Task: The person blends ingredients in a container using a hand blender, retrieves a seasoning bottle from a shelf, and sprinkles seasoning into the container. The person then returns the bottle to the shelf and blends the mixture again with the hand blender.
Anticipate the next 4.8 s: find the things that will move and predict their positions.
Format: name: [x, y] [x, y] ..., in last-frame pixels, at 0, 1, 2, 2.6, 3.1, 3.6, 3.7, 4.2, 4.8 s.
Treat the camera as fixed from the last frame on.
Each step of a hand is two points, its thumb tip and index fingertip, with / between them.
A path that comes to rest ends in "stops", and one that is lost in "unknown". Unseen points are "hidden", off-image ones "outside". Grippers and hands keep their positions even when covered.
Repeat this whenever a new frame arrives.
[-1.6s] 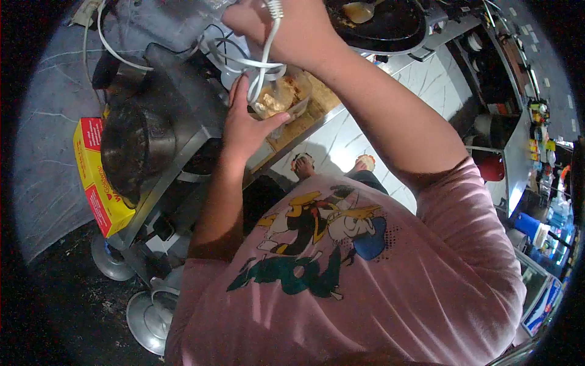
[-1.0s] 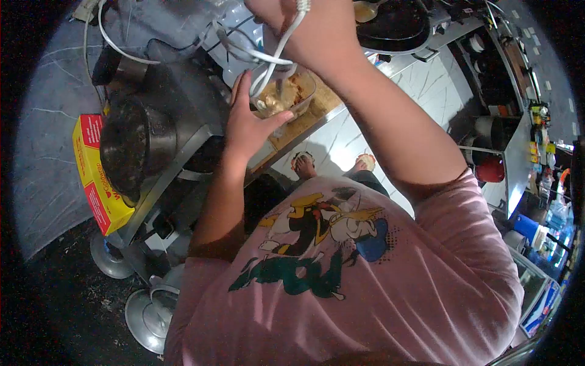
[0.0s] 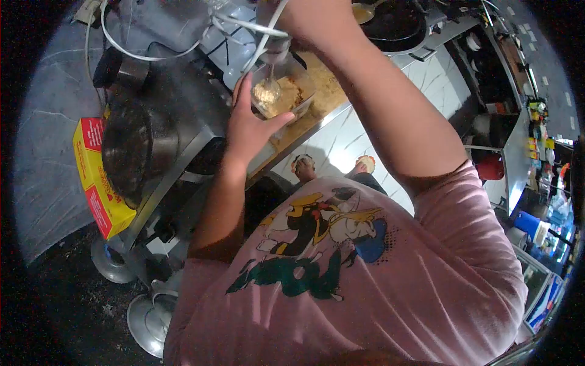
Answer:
white corded hand blender: [276, 27] [263, 53] [269, 64] [271, 72] [287, 54] [288, 56] [288, 50] [292, 66] [282, 60]
clear plastic container of yellow mixture: [282, 91] [279, 105] [288, 103] [288, 107] [287, 101] stops
left hand: [285, 113]/[250, 72] [288, 110]/[253, 74] [287, 113]/[264, 79] [293, 109]/[271, 73] [290, 98]/[272, 71] [289, 107]/[262, 67] [288, 105]/[261, 66] [288, 111]/[277, 76] [289, 111]/[275, 77]
right hand: outside [241, 49]/[247, 26] [245, 67]/[243, 51] [240, 70]/[247, 55] [257, 55]/[268, 41] [258, 52]/[263, 34] [259, 44]/[265, 34] [261, 59]/[269, 44] [251, 64]/[258, 45]

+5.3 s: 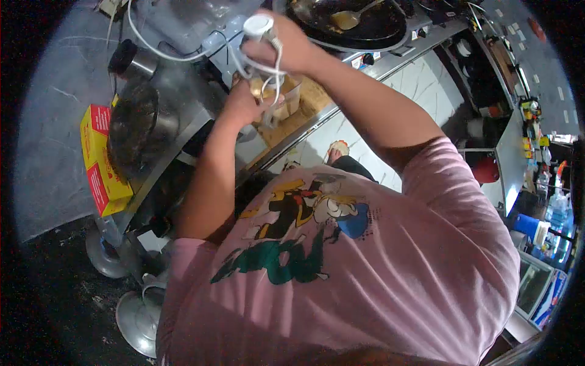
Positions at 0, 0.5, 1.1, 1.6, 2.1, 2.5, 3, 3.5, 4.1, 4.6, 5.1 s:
white corded hand blender: [266, 53] [273, 52] [262, 66] [288, 51] [283, 54] [275, 52] [272, 49] [273, 49] [270, 43] [262, 46] [257, 42]
left hand: [280, 100]/[261, 70] [233, 32]/[226, 31] [250, 40]/[246, 29] [243, 47]/[244, 39] [257, 40]/[261, 26] [248, 37]/[251, 31] [243, 43]/[241, 34] [250, 60]/[230, 42] [272, 103]/[242, 68] stops
right hand: [243, 50]/[248, 37] [253, 46]/[256, 28] [244, 66]/[247, 33] [264, 42]/[276, 29] [259, 44]/[265, 23] [256, 40]/[259, 17] [246, 39]/[262, 30] [255, 38]/[262, 32] [247, 34]/[256, 26] [238, 47]/[246, 29] [231, 45]/[241, 28]

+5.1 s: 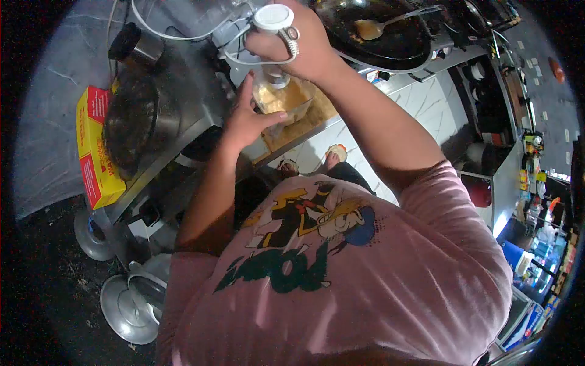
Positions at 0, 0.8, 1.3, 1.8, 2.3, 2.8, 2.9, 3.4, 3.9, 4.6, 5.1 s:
white corded hand blender: [276, 51] [281, 63] [282, 59] [280, 59] [287, 62] [282, 63] [284, 65] [281, 60] [279, 52] [299, 46] [288, 60]
clear plastic container of yellow mixture: [282, 101] [282, 101] [282, 101] [274, 105] [265, 104] [256, 104] [257, 104] [266, 108] [260, 106] [285, 94] [282, 97]
left hand: [283, 112]/[253, 74] [282, 114]/[254, 73] [285, 114]/[258, 75] [274, 115]/[256, 74] [270, 102]/[252, 67] [265, 101]/[248, 71] [267, 102]/[248, 70] [277, 109]/[254, 68] [267, 105]/[248, 67] [289, 112]/[260, 65] [289, 112]/[256, 69]
right hand: [247, 51]/[261, 31] [255, 59]/[266, 43] [256, 57]/[265, 40] [259, 59]/[273, 37] [272, 57]/[288, 35] [261, 59]/[278, 35] [264, 59]/[281, 36] [264, 55]/[280, 34] [262, 51]/[276, 28] [279, 34]/[295, 22] [270, 52]/[281, 40]

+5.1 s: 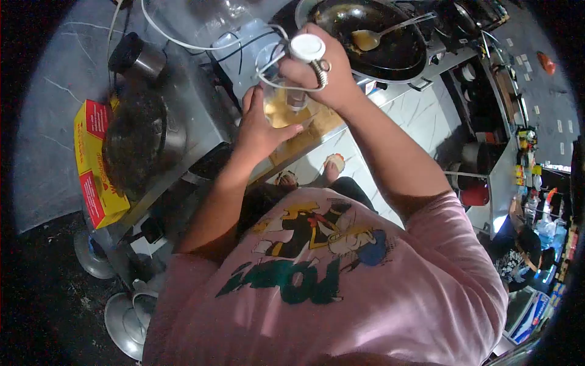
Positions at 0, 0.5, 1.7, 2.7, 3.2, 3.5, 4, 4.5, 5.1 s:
white corded hand blender: [301, 76] [298, 77] [299, 68] [287, 89] [296, 80] [292, 72] [287, 71] [287, 81] [292, 88]
clear plastic container of yellow mixture: [288, 111] [286, 112] [284, 112] [282, 123] [287, 111] [289, 109] [289, 111] stops
left hand: [296, 126]/[263, 83] [298, 125]/[263, 79] [294, 128]/[256, 87] [295, 125]/[275, 98] [297, 125]/[268, 84] [294, 125]/[261, 85] [296, 125]/[262, 84] stops
right hand: [283, 67]/[293, 55] [279, 66]/[292, 52] [281, 57]/[296, 42] [267, 88]/[279, 64] [276, 71]/[289, 55] [271, 63]/[285, 46] [266, 59]/[283, 41] [264, 74]/[277, 56] [270, 80]/[281, 63]

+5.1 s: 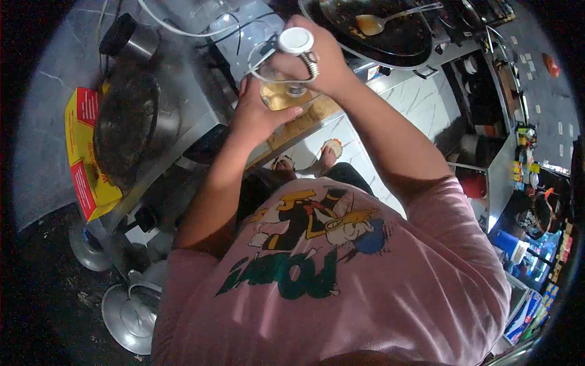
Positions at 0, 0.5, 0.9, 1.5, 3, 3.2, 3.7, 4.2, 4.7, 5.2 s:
white corded hand blender: [295, 68] [281, 61] [305, 65] [311, 52] [302, 71] [305, 72] [303, 74] [299, 73] [306, 70] [301, 71]
clear plastic container of yellow mixture: [287, 95] [289, 96] [289, 94] [290, 92] [279, 106] [275, 105] [271, 104] [272, 105] [278, 105] [269, 104]
left hand: [297, 109]/[266, 65] [298, 109]/[265, 65] [297, 109]/[268, 68] [296, 109]/[260, 65] [282, 107]/[258, 70] [276, 106]/[256, 70] [275, 101]/[261, 75] [274, 104]/[263, 77] [279, 104]/[254, 70] [271, 101]/[250, 73]
right hand: [272, 59]/[285, 41] [257, 54]/[271, 35] [286, 59]/[298, 42] [294, 43]/[308, 23] [286, 68]/[304, 46] stops

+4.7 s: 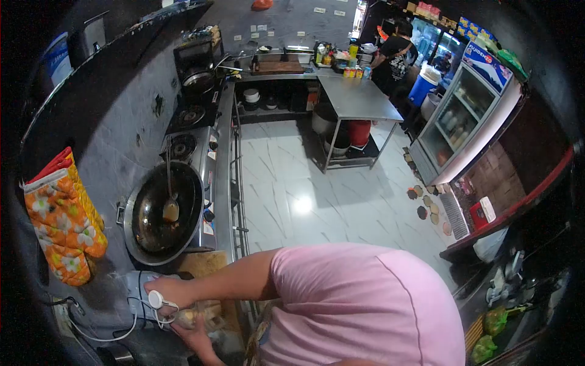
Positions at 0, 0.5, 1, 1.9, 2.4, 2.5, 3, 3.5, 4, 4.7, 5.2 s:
white corded hand blender: [170, 304] [170, 306] [169, 304] [159, 305] [156, 307] [155, 307] [151, 315] [147, 316] [146, 317] [148, 316] [161, 315]
clear plastic container of yellow mixture: [198, 316] [199, 317] [197, 316] [188, 312] [189, 310] [188, 310] [188, 311] [186, 311] [186, 310] [186, 310] [189, 314]
right hand: [164, 311]/[155, 294] [166, 314]/[156, 296] [165, 312]/[155, 295] [149, 310]/[144, 298] unknown

